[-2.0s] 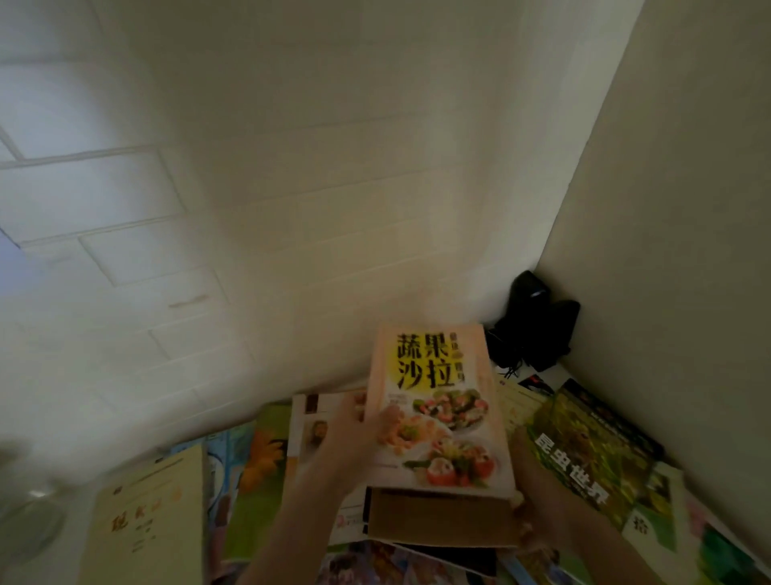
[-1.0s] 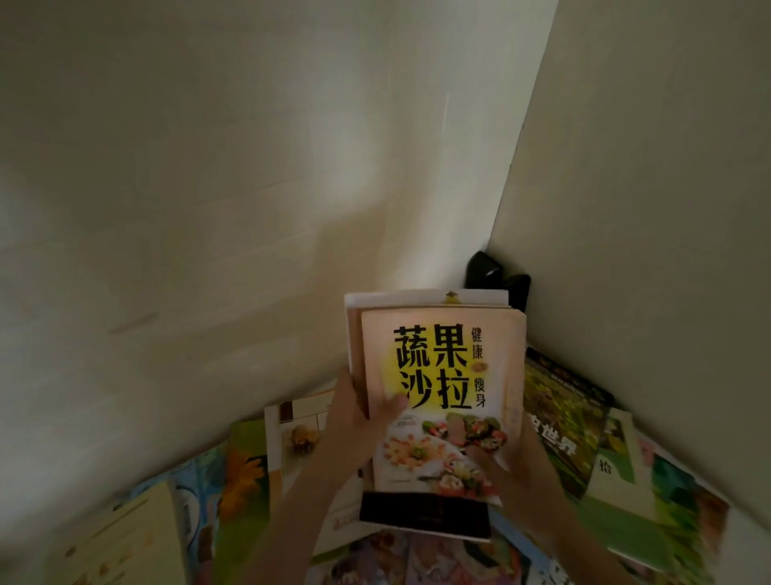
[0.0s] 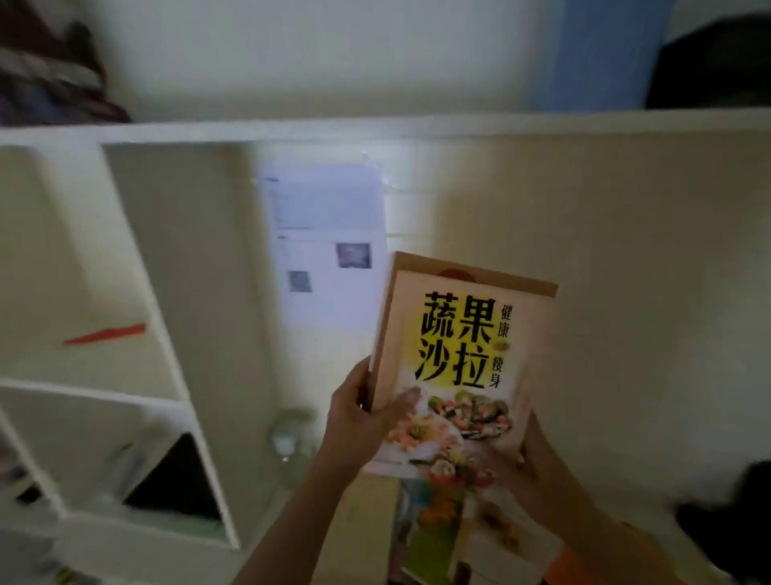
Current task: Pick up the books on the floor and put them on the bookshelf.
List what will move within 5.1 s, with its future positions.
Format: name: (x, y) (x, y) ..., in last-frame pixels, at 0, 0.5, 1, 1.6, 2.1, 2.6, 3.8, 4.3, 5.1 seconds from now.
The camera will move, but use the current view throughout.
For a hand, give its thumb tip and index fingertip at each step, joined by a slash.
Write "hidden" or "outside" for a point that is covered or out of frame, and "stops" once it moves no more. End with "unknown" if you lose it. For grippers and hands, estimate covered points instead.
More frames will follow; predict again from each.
pink salad cookbook bundle: (458, 376) outside outside (45, 8) (6, 8) outside hidden hidden hidden
white book with two sages: (506, 540) (506, 540) (506, 540) (506, 540) (506, 540) (506, 540) (506, 540) (506, 540) (569, 461)
orange and black book: outside outside outside outside outside outside outside (585, 566) (616, 580)
left hand: (419, 398)/(400, 368) outside outside outside outside outside (432, 554)/(414, 514) (490, 541)/(454, 496) (551, 454)/(547, 427)
right hand: (475, 449)/(495, 389) (25, 178)/(76, 34) (127, 30)/outside (113, 84)/(105, 54) (45, 75)/(78, 30) outside outside outside outside

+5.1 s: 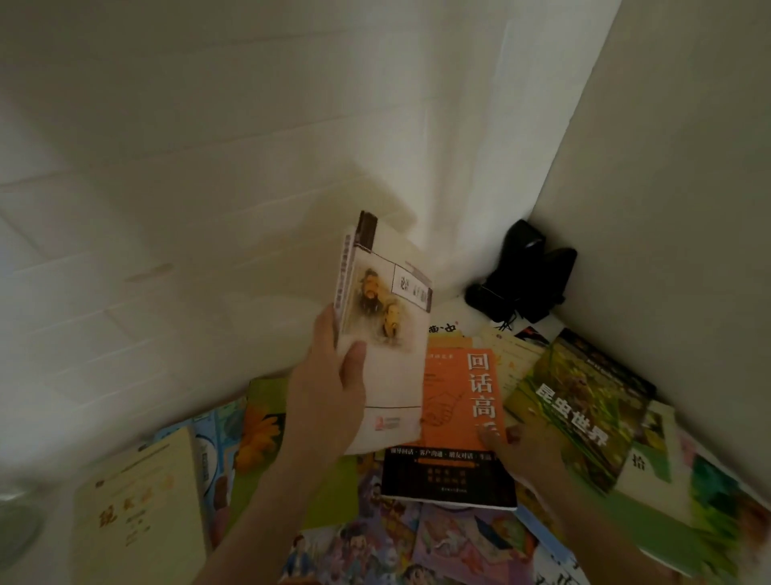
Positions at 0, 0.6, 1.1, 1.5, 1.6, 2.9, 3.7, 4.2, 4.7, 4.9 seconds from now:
white book with two sages: (383, 338) (446, 422) (452, 379) (466, 389) (467, 385) (433, 458) hidden hidden hidden hidden
orange and black book: (455, 425) (455, 354) (454, 292) (459, 306) (457, 301) (411, 364) (424, 362) stops
green psychology book with orange flower: (267, 452) (267, 452) (267, 452) (267, 452) (267, 452) (311, 394) (444, 462) (467, 469) (467, 469) hidden
insect encyclopedia: (581, 408) (581, 408) (581, 408) (581, 408) (581, 408) (581, 408) (582, 398) (571, 405) (510, 363) (429, 454)
left hand: (361, 336)/(348, 302) (419, 415)/(401, 398) (418, 384)/(396, 340) (432, 412)/(391, 356) (427, 412)/(393, 358) (285, 404)/(271, 375) (446, 445)/(420, 393) (580, 410)/(541, 377) (475, 349)/(450, 327) (390, 453)/(365, 429)
right hand: (481, 426)/(498, 459) (461, 408)/(465, 412) (471, 400)/(492, 357) (475, 412)/(483, 384) (475, 407)/(491, 379) (464, 459)/(472, 437) (552, 428)/(552, 439) (609, 431)/(614, 448) (576, 380)/(566, 370) (485, 455)/(482, 451)

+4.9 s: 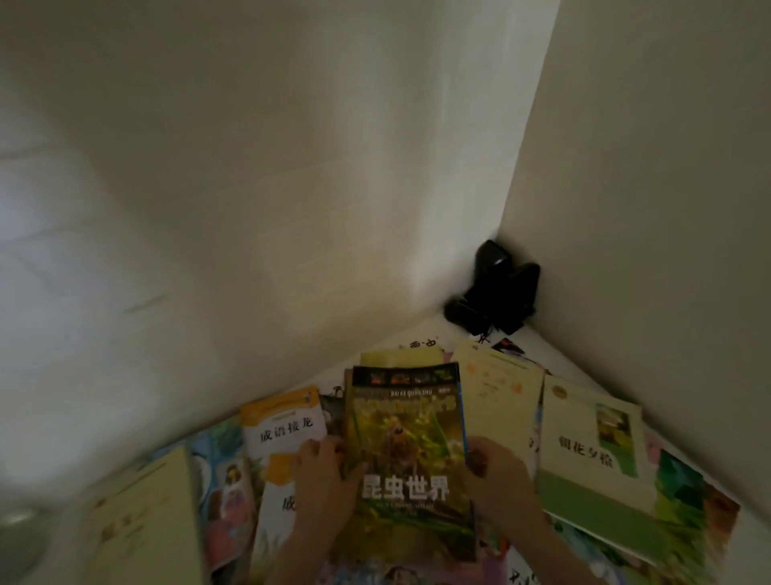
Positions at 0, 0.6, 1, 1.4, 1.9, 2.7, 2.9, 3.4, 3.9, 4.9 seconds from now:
orange and black book: (398, 376) (396, 377) (304, 362) (286, 419) (46, 358) hidden hidden hidden hidden hidden
insect encyclopedia: (407, 461) (403, 474) (313, 482) (280, 507) (83, 529) hidden hidden hidden hidden hidden
left hand: (367, 460)/(345, 439) (385, 469)/(359, 453) (285, 503)/(249, 435) (246, 545)/(213, 476) outside unknown
right hand: (452, 456)/(450, 453) (424, 465)/(443, 460) (337, 491)/(355, 437) (293, 537)/(339, 464) (144, 549)/(169, 444) unknown

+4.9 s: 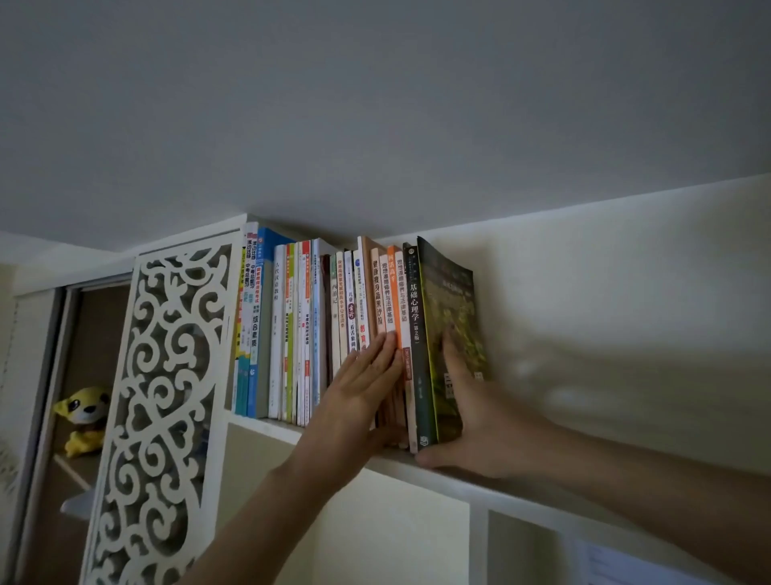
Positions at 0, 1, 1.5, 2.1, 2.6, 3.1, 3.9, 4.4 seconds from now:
white book with two sages: (401, 326) (403, 304) hidden hidden hidden hidden hidden hidden
green psychology book with orange flower: (416, 344) (418, 317) hidden hidden hidden hidden hidden hidden
left hand: (395, 430)/(401, 345) (434, 426)/(436, 352) unknown
right hand: (404, 460)/(444, 320) (423, 439)/(429, 347) unknown

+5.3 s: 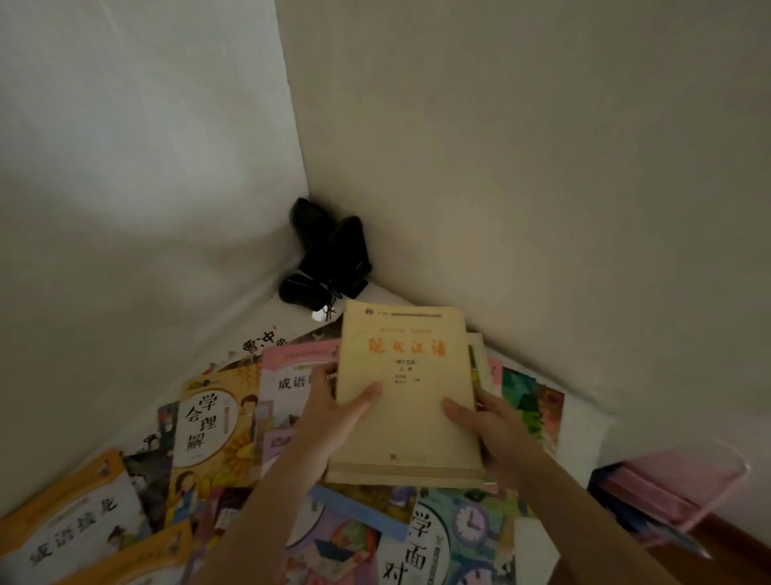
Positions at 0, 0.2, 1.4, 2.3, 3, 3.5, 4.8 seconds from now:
cream Modern Chinese textbook: (405, 388) (461, 401) (412, 438) outside hidden hidden hidden
cream Modern Chinese textbook: (405, 475) (460, 474) (413, 357) outside hidden hidden hidden
cream and green paperback: (478, 362) (472, 358) (424, 327) (103, 477) hidden hidden hidden
yellow-green textbook: hidden hidden (416, 374) (34, 577) hidden hidden hidden
left hand: (380, 383)/(348, 367) (435, 403)/(410, 380) (377, 467)/(347, 405) outside unknown
right hand: (439, 406)/(442, 386) (487, 411)/(488, 397) (396, 482)/(435, 420) outside unknown

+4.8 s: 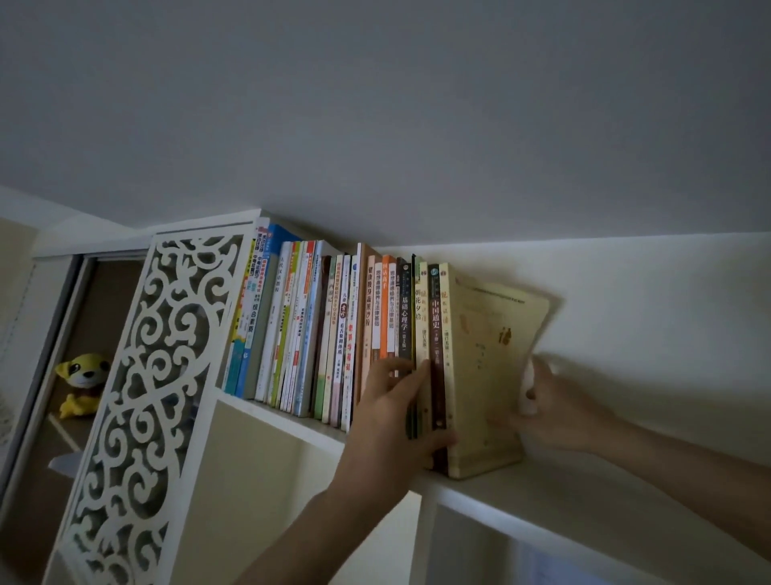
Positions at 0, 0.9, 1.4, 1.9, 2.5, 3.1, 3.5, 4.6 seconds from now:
cream Modern Chinese textbook: (488, 368) (465, 362) hidden hidden hidden hidden hidden hidden
cream Modern Chinese textbook: (423, 332) (421, 313) hidden hidden hidden hidden hidden hidden
cream and green paperback: (418, 332) (416, 313) hidden hidden hidden hidden hidden hidden
left hand: (452, 430)/(431, 351) (426, 430)/(438, 364) unknown
right hand: (484, 413)/(515, 356) (428, 447)/(450, 353) unknown

